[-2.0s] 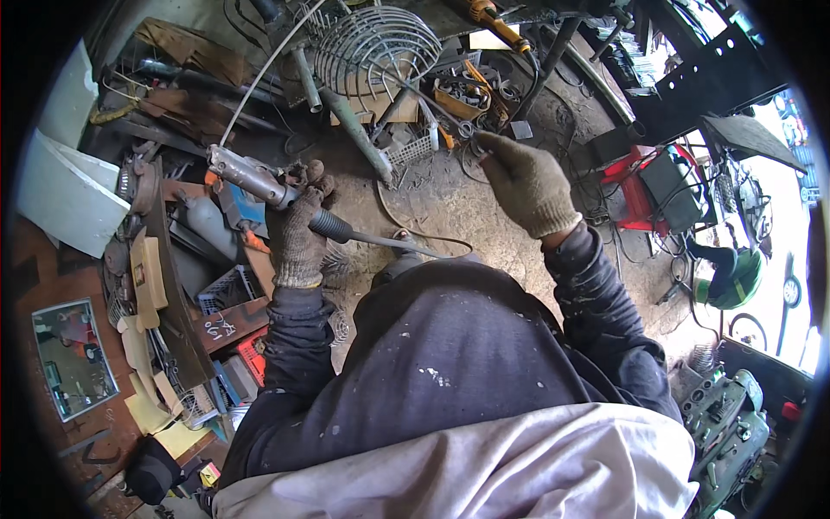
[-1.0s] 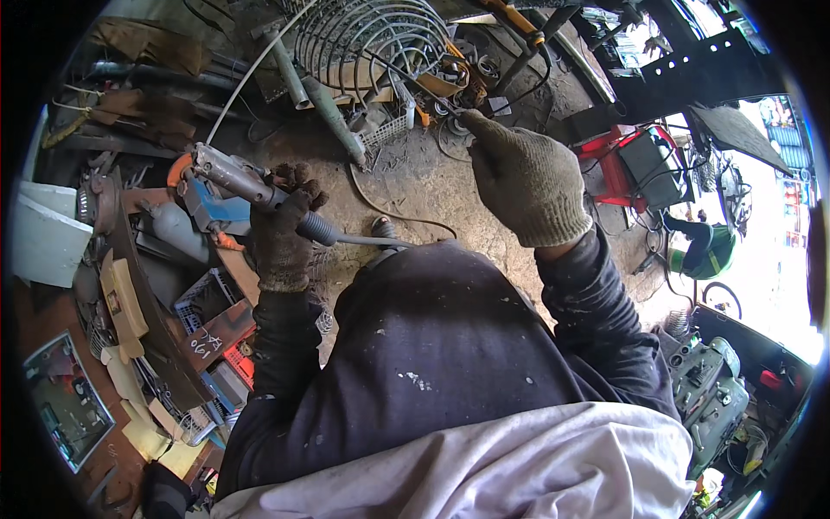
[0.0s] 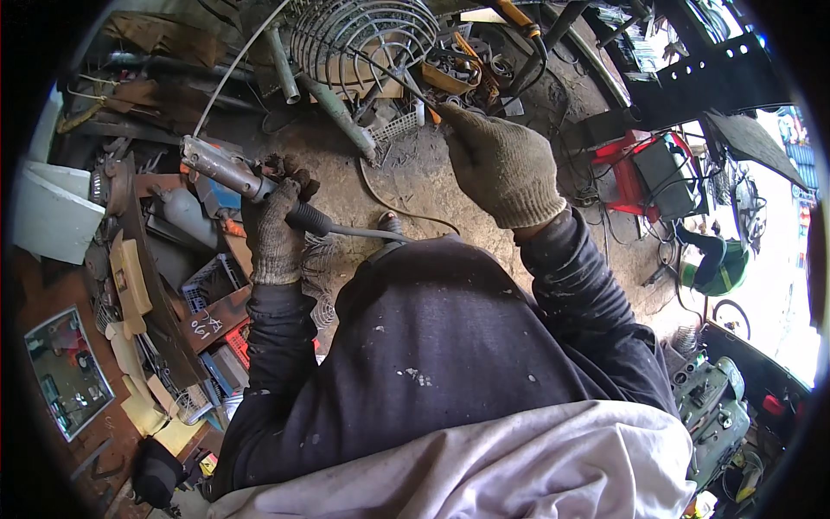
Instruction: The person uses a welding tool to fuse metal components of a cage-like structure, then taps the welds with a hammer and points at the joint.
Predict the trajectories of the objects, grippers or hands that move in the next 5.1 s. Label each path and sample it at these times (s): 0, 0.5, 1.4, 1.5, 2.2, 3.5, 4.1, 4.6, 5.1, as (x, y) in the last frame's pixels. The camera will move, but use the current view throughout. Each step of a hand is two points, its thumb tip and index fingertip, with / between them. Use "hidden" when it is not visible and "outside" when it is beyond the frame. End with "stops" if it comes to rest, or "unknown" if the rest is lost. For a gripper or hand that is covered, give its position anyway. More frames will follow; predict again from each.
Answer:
welding electrode holder with electrode: (233, 174) (238, 176) (235, 170) (235, 170) (238, 165) (235, 159) (228, 146) (227, 161) (223, 180)
thin dark metal rod: (397, 79) (395, 76) (406, 96) (406, 96) (435, 83) (376, 37) (469, 29) outside (396, 1)
left hand: (292, 185)/(275, 160) (299, 191)/(279, 165) (289, 185)/(274, 160) (289, 185)/(274, 160) (289, 180)/(275, 157) (275, 168)/(261, 147) (273, 155)/(264, 134) (278, 165)/(263, 148) (270, 181)/(256, 165)
right hand: (455, 137)/(444, 108) (445, 135)/(436, 108) (464, 167)/(457, 130) (465, 171)/(458, 134) (524, 133)/(513, 113) outside (589, 37)/(579, 31) outside unknown

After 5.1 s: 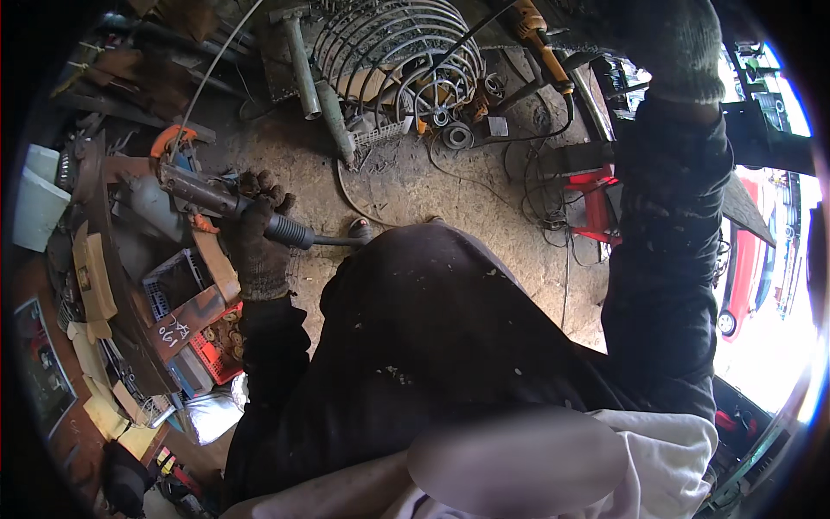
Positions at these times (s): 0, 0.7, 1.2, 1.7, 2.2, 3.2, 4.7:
welding electrode holder with electrode: (210, 195) (215, 189) (214, 182) (206, 186) (202, 157) (218, 203) (211, 177)
thin dark metal rod: (472, 45) (403, 42) (400, 40) (503, 46) (494, 135) (457, 140) (434, 111)
left hand: (265, 201)/(249, 179) (264, 198)/(253, 174) (268, 189)/(258, 179) (261, 193)/(247, 169) (262, 176)/(247, 141) (288, 215)/(261, 180) (269, 203)/(251, 172)

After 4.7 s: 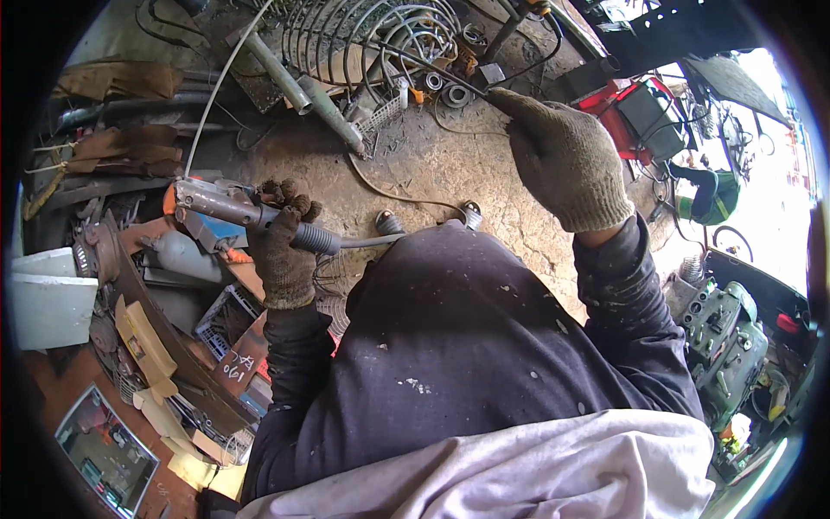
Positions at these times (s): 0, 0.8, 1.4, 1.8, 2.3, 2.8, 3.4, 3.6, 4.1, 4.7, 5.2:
welding electrode holder with electrode: (228, 206) (223, 204) (250, 239) (251, 236) (251, 233) (256, 215) (262, 214) (264, 206) (264, 218) (265, 232) (259, 239)
thin dark metal rod: (431, 67) (434, 70) (435, 73) (431, 57) (441, 49) (445, 55) (446, 56) (445, 54) (444, 58) (444, 46) (448, 57)
left hand: (295, 211)/(267, 187) (296, 202)/(268, 178) (323, 233)/(288, 201) (327, 234)/(295, 205) (325, 224)/(292, 210) (329, 211)/(297, 186) (335, 210)/(302, 186) (336, 206)/(305, 181) (338, 215)/(307, 191) (341, 224)/(306, 204) (329, 233)/(297, 211)
right hand: (519, 134)/(494, 92) (503, 133)/(489, 100) (485, 135)/(479, 105) (496, 113)/(483, 88) (526, 111)/(510, 82) (521, 104)/(497, 75) (517, 105)/(496, 79) (517, 106)/(496, 78) (519, 105)/(507, 84) (529, 87)/(498, 63) (535, 111)/(506, 81)

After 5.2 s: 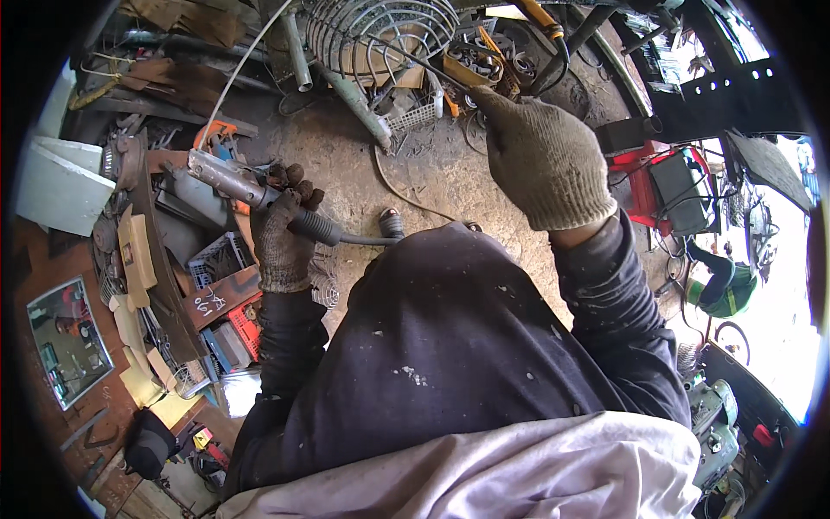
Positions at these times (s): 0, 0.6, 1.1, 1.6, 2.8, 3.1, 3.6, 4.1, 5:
welding electrode holder with electrode: (237, 184) (240, 176) (239, 171) (240, 164) (244, 185) (243, 183) (243, 186) (230, 210) (226, 188)
thin dark metal rod: (418, 61) (407, 47) (416, 50) (417, 51) (411, 48) (408, 49) (409, 48) (411, 51) (450, 58)
left hand: (293, 197)/(277, 172) (295, 186)/(277, 168) (295, 184)/(280, 164) (299, 175)/(285, 147) (302, 196)/(283, 169) (301, 195)/(283, 168) (300, 198)/(283, 171) (285, 217)/(266, 197) (264, 211)/(252, 187)
right hand: (496, 124)/(474, 91) (483, 103)/(471, 77) (490, 104)/(483, 85) (480, 96)/(465, 72) (476, 95)/(460, 71) (476, 93)/(462, 74) (479, 93)/(472, 80) (486, 96)/(474, 76) (519, 107)/(506, 81)

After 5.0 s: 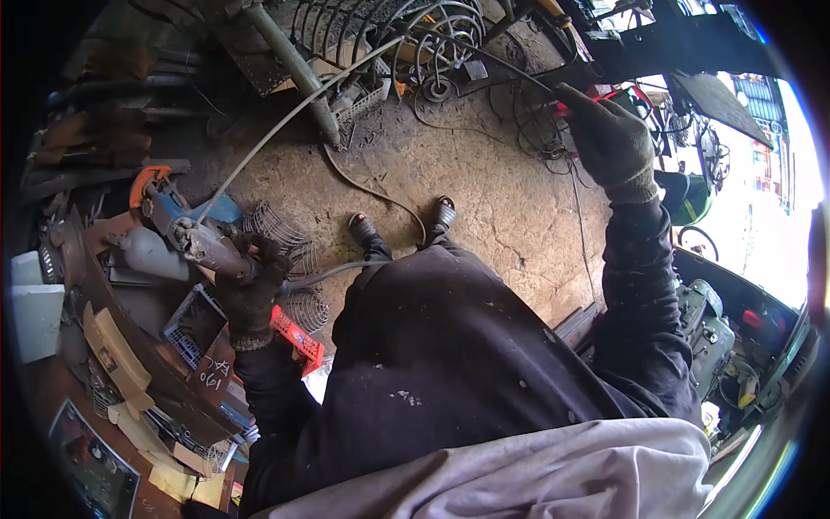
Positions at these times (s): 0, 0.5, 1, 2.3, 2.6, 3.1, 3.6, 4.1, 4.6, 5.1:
welding electrode holder with electrode: (218, 253) (221, 246) (188, 264) (212, 299) (212, 288) (214, 267) (217, 267) (220, 241) (215, 136) (229, 116)
thin dark metal rod: (494, 60) (501, 65) (494, 63) (508, 100) (500, 105) (488, 94) (506, 109) (499, 119) (547, 112) (507, 125)
left hand: (278, 265)/(250, 241) (281, 263)/(253, 235) (254, 268)/(224, 242) (284, 296)/(239, 270) (287, 287)/(239, 259) (286, 269)/(242, 241) (290, 263)/(250, 239) (301, 240)/(258, 213) (281, 163)/(251, 128) (291, 149)/(280, 122)
right hand: (573, 117)/(562, 91) (569, 118)/(559, 91) (559, 113)/(546, 85) (565, 153)/(551, 127) (556, 156)/(542, 131) (552, 156)/(542, 133) (561, 162)/(549, 138) (590, 174)/(565, 151) (554, 204)/(534, 197) (507, 211)/(492, 206)

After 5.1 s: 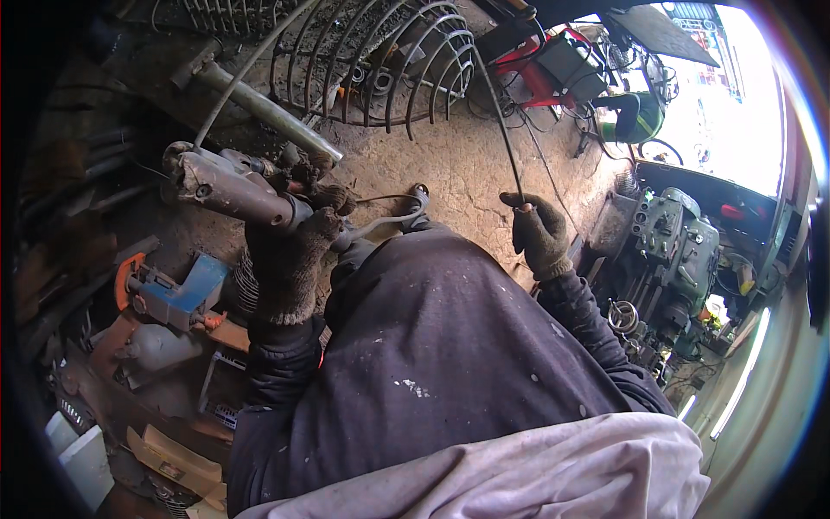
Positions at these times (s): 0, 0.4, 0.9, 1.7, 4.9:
welding electrode holder with electrode: (237, 195) (229, 196) (230, 211) (235, 234) (207, 266)
thin dark metal rod: (501, 123) (481, 149) (504, 154) (471, 41) hidden
left hand: (331, 213)/(293, 183) (315, 212)/(276, 179) (317, 229)/(278, 194) (320, 245)/(275, 214) (281, 252)/(245, 240)
right hand: (522, 203)/(503, 199) (512, 220)/(500, 213) (601, 256)/(568, 204) outside unknown

